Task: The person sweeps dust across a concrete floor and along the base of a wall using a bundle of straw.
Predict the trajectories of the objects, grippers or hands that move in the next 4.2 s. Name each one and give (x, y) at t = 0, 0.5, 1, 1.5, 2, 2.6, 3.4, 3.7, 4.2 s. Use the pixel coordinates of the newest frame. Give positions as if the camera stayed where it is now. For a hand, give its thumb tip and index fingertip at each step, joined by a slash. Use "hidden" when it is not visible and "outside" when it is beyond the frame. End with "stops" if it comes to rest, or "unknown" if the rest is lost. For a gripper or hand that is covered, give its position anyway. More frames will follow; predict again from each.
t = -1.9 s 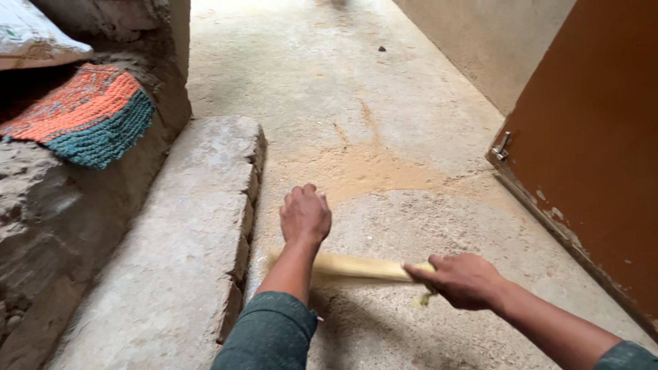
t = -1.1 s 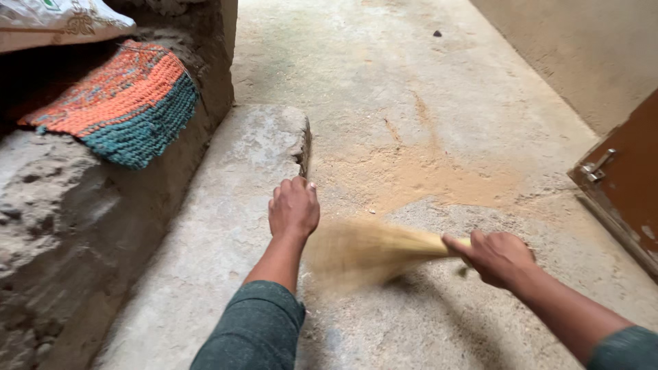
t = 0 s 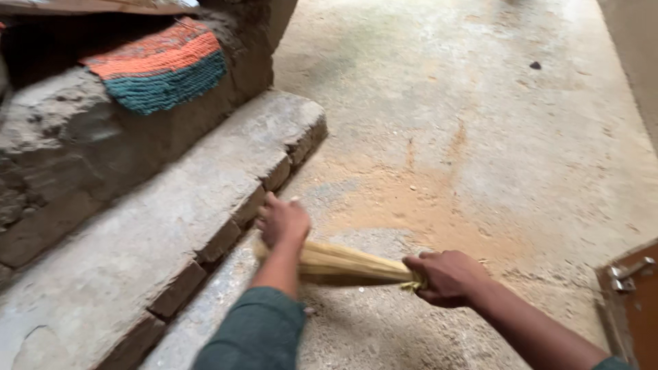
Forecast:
straw hand broom: (355, 267) (432, 216) (452, 192) (445, 211) (398, 243) (405, 222) (382, 179) (326, 265) (380, 182)
left hand: (297, 196)/(271, 189) (404, 200)/(383, 181) (390, 184)/(368, 169) (317, 184)/(295, 173) (308, 179)/(291, 179) (261, 184)/(257, 195) (201, 187)/(194, 196) (219, 181)/(213, 190) (240, 178)/(234, 187)
right hand: (420, 287)/(418, 275) (462, 256)/(476, 243) (489, 210)/(484, 189) (488, 238)/(475, 218) (455, 249)/(431, 235) (453, 237)/(438, 221) (409, 197)/(402, 181) (376, 265)/(350, 247) (417, 206)/(409, 189)

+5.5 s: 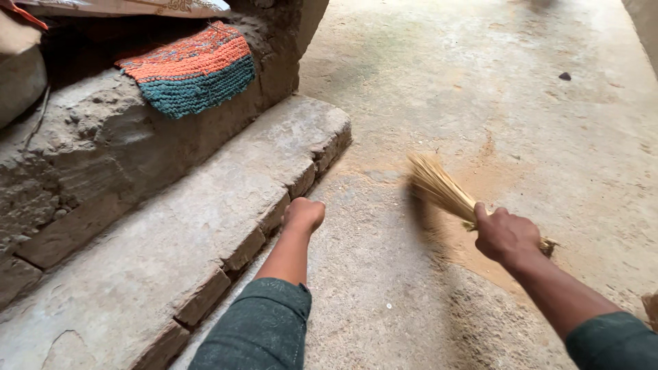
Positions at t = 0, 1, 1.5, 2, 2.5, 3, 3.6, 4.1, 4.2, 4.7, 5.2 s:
straw hand broom: (458, 200) (439, 257) (396, 258) (463, 213) (513, 215) (451, 239) (395, 260) (384, 240) (373, 276) (439, 211) (479, 211)
left hand: (318, 204)/(307, 203) (344, 215)/(339, 213) (346, 204)/(347, 197) (343, 198)/(344, 194) (346, 196)/(349, 189) (342, 197)/(347, 191) (323, 194)/(328, 190) (334, 195)/(339, 193) (338, 196)/(341, 192) (336, 194)/(339, 191) (329, 197)/(333, 195)
right hand: (488, 226)/(478, 208) (503, 273)/(478, 258) (452, 268)/(427, 254) (511, 240)/(485, 221) (545, 241)/(533, 219) (504, 262)/(485, 246) (456, 273)/(433, 261) (453, 265)/(438, 243) (429, 284)/(408, 263) (488, 246)/(479, 225) (515, 245)/(513, 230)

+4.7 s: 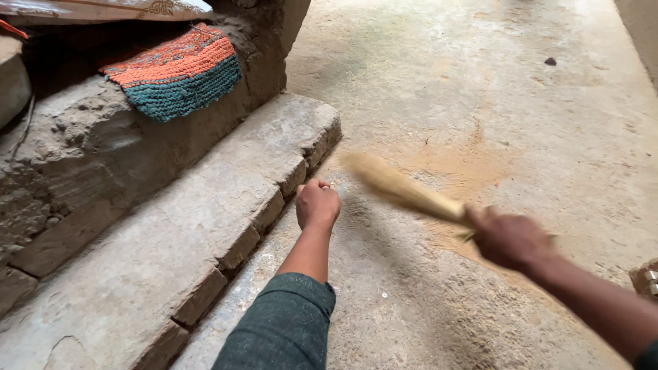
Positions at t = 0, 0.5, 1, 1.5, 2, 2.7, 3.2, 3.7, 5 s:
straw hand broom: (427, 201) (467, 199) (358, 252) (360, 250) (474, 195) (464, 190) (388, 212) (338, 279) (370, 248)
left hand: (324, 190)/(328, 188) (317, 194)/(322, 192) (303, 187)/(303, 190) (298, 189)/(286, 188) (304, 186)/(290, 182) (289, 190)/(283, 182) (277, 195)/(274, 184) (286, 191)/(280, 183) (322, 201)/(319, 193)
right hand: (476, 232)/(466, 213) (502, 230)/(500, 216) (402, 271)/(391, 250) (431, 264)/(414, 246) (510, 230)/(515, 210) (500, 219)/(500, 206) (426, 230)/(420, 217) (386, 288)/(359, 275) (424, 262)/(399, 250)

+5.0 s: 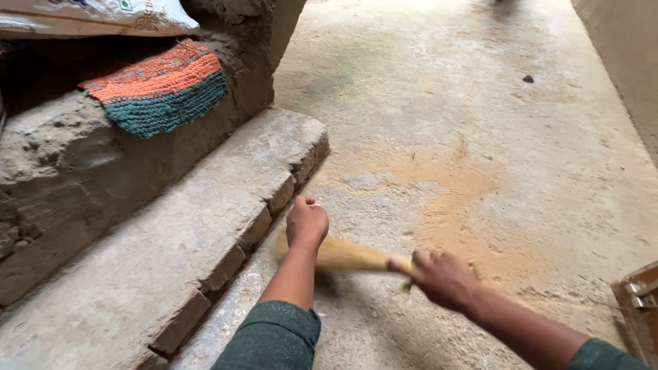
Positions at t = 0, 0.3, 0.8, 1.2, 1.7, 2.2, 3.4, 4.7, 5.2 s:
straw hand broom: (362, 258) (448, 220) (401, 259) (418, 211) (474, 218) (396, 253) (397, 217) (427, 187) (186, 269)
left hand: (314, 210)/(310, 202) (323, 215)/(321, 208) (328, 223)/(329, 215) (329, 228)/(333, 223) (321, 228)/(324, 219) (333, 222)/(336, 216) (315, 201)/(311, 191) (277, 206)/(275, 199) (321, 156)/(307, 128)
right hand: (416, 271)/(391, 259) (478, 252)/(467, 242) (448, 287)/(445, 277) (454, 247)/(436, 232) (499, 251)/(507, 245) (454, 275)/(430, 268) (451, 247)/(440, 230) (441, 216)/(442, 202) (290, 270)/(259, 257)

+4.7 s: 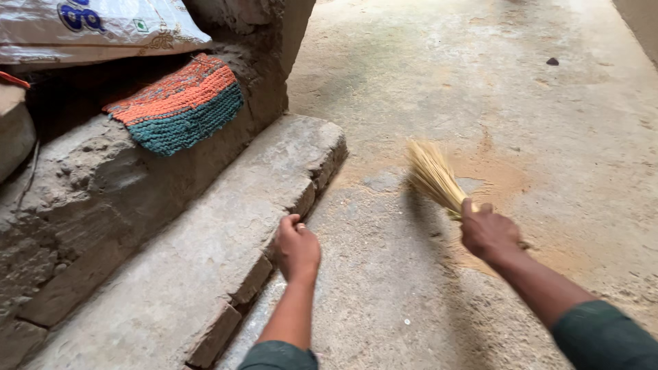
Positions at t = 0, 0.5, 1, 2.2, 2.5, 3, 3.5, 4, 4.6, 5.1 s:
straw hand broom: (448, 191) (217, 295) (377, 153) (358, 269) (419, 159) (405, 216) (394, 258) (448, 172) (447, 188) (400, 230)
left hand: (299, 225)/(297, 218) (338, 173)/(322, 147) (245, 219)/(224, 203) (306, 148)/(305, 134) (312, 163)/(307, 149) (312, 178)/(306, 163) (302, 168)/(299, 153) (294, 166)/(291, 157) (311, 164)/(304, 158) (318, 169)/(312, 164)
right hand: (466, 220)/(465, 204) (317, 288)/(287, 277) (398, 178)/(403, 175) (403, 257)/(379, 252) (436, 183)/(444, 179) (455, 221)/(437, 214) (451, 252)/(423, 241) (474, 181)/(459, 170) (478, 200)/(465, 193) (450, 235)/(425, 231)

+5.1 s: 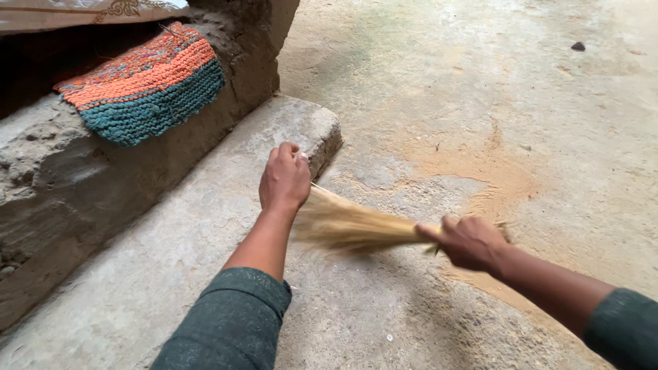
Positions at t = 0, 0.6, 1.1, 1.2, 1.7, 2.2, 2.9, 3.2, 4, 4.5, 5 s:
straw hand broom: (391, 228) (388, 258) (407, 193) (391, 230) (411, 184) (429, 176) (403, 210) (437, 191) (403, 212) (479, 153) (515, 127)
left hand: (299, 158)/(295, 150) (314, 161)/(307, 155) (320, 165)/(312, 158) (318, 167)/(312, 161) (321, 166)/(313, 157) (321, 165)/(314, 157) (316, 172)/(313, 161) (321, 170)/(319, 158) (327, 176)/(329, 162) (421, 176)/(399, 191) (562, 155)/(542, 165)
right hand: (443, 240)/(417, 232) (450, 258)/(426, 243) (456, 222)/(445, 204) (446, 249)/(426, 228) (460, 216)/(450, 198) (458, 204)/(460, 196) (455, 236)/(439, 217) (468, 216)/(468, 207) (451, 235)/(442, 214) (493, 194)/(511, 170) (602, 203)/(611, 194)

